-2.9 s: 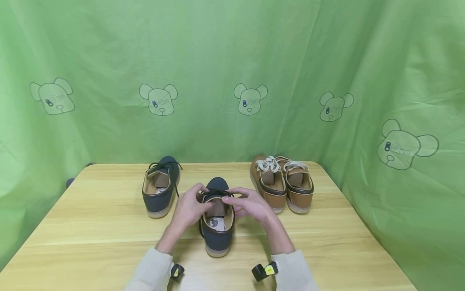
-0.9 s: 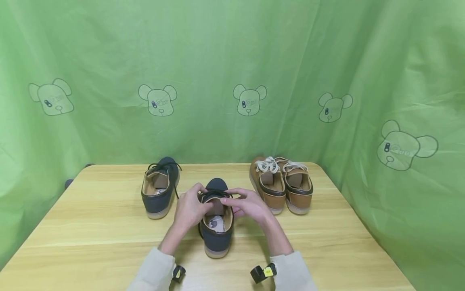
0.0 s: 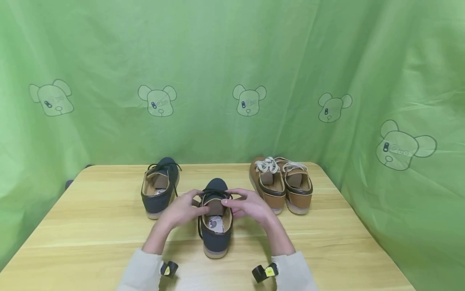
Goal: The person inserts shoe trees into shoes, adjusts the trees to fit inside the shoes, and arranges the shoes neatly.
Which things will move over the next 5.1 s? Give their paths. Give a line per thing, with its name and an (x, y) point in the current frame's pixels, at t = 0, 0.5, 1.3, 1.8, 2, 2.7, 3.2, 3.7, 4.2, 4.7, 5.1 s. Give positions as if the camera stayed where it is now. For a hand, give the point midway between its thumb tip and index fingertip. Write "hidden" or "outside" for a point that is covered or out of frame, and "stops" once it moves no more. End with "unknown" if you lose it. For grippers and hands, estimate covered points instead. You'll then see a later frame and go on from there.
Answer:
navy lace-up shoe: (216, 220) (215, 220) (216, 220) (215, 219) (215, 218) (208, 216) (200, 210) (189, 191) (152, 173) (122, 175) (116, 183)
brown shoe tree: (215, 208) (215, 208) (215, 208) (214, 208) (213, 207) (206, 204) (199, 198) (189, 179) (152, 160) (123, 163) (118, 172)
left hand: (218, 199) (218, 206) (217, 209) (216, 208) (215, 207) (208, 205) (201, 199) (187, 178) (148, 157) (115, 161) (111, 172)
right hand: (235, 196) (238, 202) (241, 204) (240, 203) (239, 202) (232, 199) (225, 192) (214, 172) (178, 156) (148, 161) (141, 176)

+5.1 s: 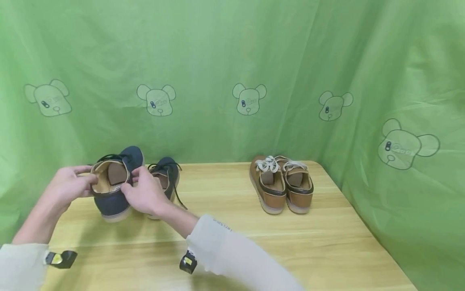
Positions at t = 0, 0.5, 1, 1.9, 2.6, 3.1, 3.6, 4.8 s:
navy lace-up shoe: (116, 184) (118, 193) (122, 200) (125, 200) (129, 195) (130, 190) (130, 189) hidden
brown shoe tree: (117, 174) (118, 184) (124, 192) (128, 191) (130, 186) (132, 181) (132, 180) hidden
left hand: (110, 173) (112, 184) (117, 191) (124, 195) (127, 190) (129, 185) (130, 184) unknown
right hand: (140, 177) (141, 192) (143, 203) (146, 207) (149, 208) (154, 212) (160, 214) unknown

